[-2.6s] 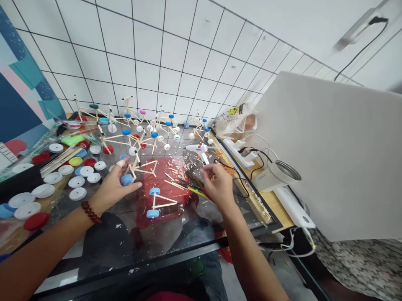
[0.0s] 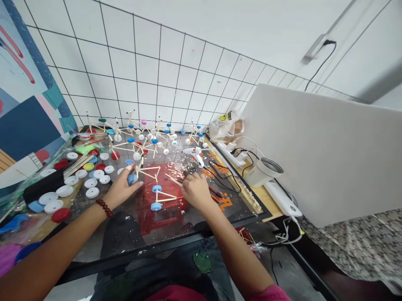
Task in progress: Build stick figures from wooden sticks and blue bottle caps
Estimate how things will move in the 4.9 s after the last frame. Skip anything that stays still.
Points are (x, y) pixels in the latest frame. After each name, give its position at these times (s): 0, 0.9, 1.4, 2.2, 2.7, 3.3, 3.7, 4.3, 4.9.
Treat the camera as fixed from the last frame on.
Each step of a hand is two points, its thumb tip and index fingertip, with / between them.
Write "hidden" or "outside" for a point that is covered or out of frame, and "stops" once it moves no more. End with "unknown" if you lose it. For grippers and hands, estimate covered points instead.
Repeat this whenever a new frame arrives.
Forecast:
short wooden stick: hidden hidden hidden hidden (185, 172) (193, 174) hidden hidden (154, 207)
left hand: (143, 180)/(137, 163) (142, 181)/(137, 164) (142, 181)/(137, 165) (143, 181)/(136, 164) (144, 182)/(138, 162) (191, 182)/(193, 182) (202, 182)/(200, 186) (199, 189)/(204, 197) (153, 196)/(159, 200)
right hand: (184, 187)/(185, 189) (183, 193)/(182, 189) (195, 184)/(196, 186) (173, 177)/(173, 177) (184, 175)/(181, 182) (192, 179)/(186, 183) (192, 183)/(186, 190) (188, 202)/(182, 197) (206, 189)/(204, 183)

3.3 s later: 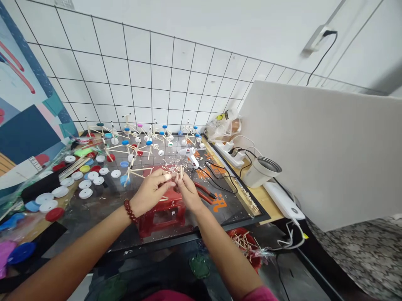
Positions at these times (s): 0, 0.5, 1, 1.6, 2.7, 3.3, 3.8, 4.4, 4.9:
short wooden stick: (180, 173) hidden hidden (134, 206) (165, 237) (165, 228) (165, 227) (165, 229) (165, 231)
left hand: (177, 181)/(181, 182) (186, 181)/(186, 185) (183, 188)/(188, 196) (133, 195)/(140, 199) (174, 236)/(176, 237) (173, 226)/(174, 229) (172, 225)/(174, 227) (172, 226)/(174, 227) (172, 229)/(172, 232)
right hand: (178, 178)/(174, 183) (177, 182)/(174, 189) (171, 202)/(168, 196) (192, 189)/(192, 182) (160, 221)/(163, 221) (165, 212)/(170, 215) (163, 211)/(167, 215) stops

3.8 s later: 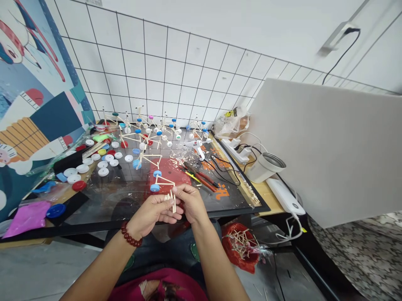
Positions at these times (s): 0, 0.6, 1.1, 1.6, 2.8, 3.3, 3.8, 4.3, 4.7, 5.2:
short wooden stick: (173, 202) (173, 204) (173, 205) (172, 198) (166, 191) (171, 195) (166, 193) (169, 194) (168, 195) (176, 198)
longer wooden stick: (175, 202) (174, 203) (174, 205) (189, 193) (193, 189) (186, 188) (168, 192) (172, 194) (170, 193) (178, 196)
short wooden stick: hidden hidden hidden (168, 199) (124, 182) stops
left hand: (180, 200)/(180, 204) (180, 200)/(180, 205) (180, 202)/(179, 208) (177, 199)/(171, 211) (175, 193)/(177, 193) (176, 195)/(176, 192) (173, 194)/(174, 193) (177, 197)/(177, 198) (177, 199)/(175, 206) (183, 206)/(179, 213)
right hand: (172, 188)/(175, 194) (172, 189)/(174, 194) (172, 190)/(173, 195) (185, 182)/(186, 187) (175, 200)/(171, 202) (189, 194)/(189, 199) (174, 199)/(172, 205) (174, 205)/(172, 208) (174, 205)/(176, 208) (177, 192)/(176, 198)

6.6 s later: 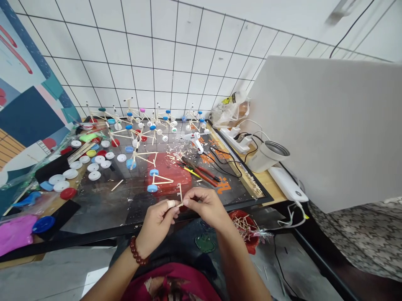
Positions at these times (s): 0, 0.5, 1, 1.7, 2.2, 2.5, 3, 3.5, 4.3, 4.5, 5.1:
short wooden stick: (178, 206) (181, 208) (171, 201) (166, 170) (164, 177) (159, 170) (150, 163) (138, 183) hidden hidden (145, 182)
left hand: (178, 207)/(182, 209) (180, 209)/(183, 214) (173, 199)/(175, 200) (169, 170)/(168, 172) (168, 175)/(167, 179) (162, 169)/(161, 170) (156, 163)/(151, 162) (136, 181)/(136, 188) (155, 198)/(152, 161) (157, 197)/(153, 158) (154, 193)/(149, 159)
right hand: (182, 201)/(184, 206) (183, 195)/(186, 205) (207, 185)/(206, 181) (167, 163)/(164, 161) (169, 164)/(163, 165) (172, 162)/(166, 162) (169, 173)/(165, 173) (173, 169)/(169, 171) (172, 177)/(165, 171) (173, 181)/(170, 174) (170, 184)/(167, 175)

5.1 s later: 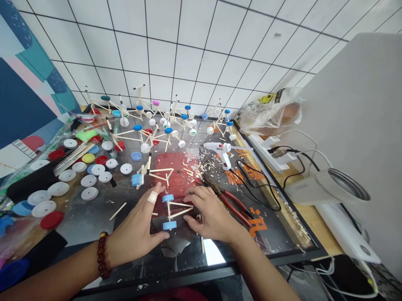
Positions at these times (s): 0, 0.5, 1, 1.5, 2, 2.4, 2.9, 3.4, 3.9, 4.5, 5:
left hand: (165, 228)/(162, 182) (163, 224)/(166, 185) (164, 225)/(166, 186) (163, 222)/(169, 187) (162, 225)/(168, 188) (162, 220)/(166, 190) (152, 221)/(162, 212) (139, 209)/(158, 204) (144, 219)/(155, 217) (159, 216)/(158, 208) (155, 215)/(160, 217)
right hand: (187, 217)/(184, 204) (188, 213)/(184, 207) (188, 213)/(184, 201) (190, 203)/(186, 202) (194, 202)/(186, 201) (203, 198)/(195, 200) (206, 237)/(211, 236) (204, 213)/(203, 215) (194, 197)/(193, 200) (168, 201)/(159, 200) (161, 215)/(157, 217)

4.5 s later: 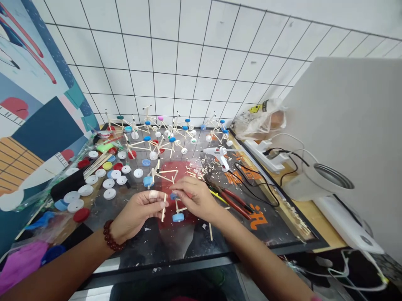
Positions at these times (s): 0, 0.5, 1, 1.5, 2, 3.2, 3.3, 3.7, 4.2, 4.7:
short wooden stick: (164, 207) (166, 204) (150, 208) (133, 211) stops
left hand: (169, 203)/(168, 200) (166, 205)/(170, 205) (165, 210)/(167, 213) (95, 216)/(102, 211) (137, 225)/(136, 224) (102, 204)/(126, 188) (105, 203)/(129, 188) (104, 204)/(129, 190) (104, 200)/(123, 185) (98, 204)/(118, 194)
right hand: (175, 192)/(169, 192) (171, 203)/(168, 204) (177, 209)/(171, 206) (185, 194)/(181, 192) (199, 179)/(196, 176) (198, 178)/(194, 177) stops

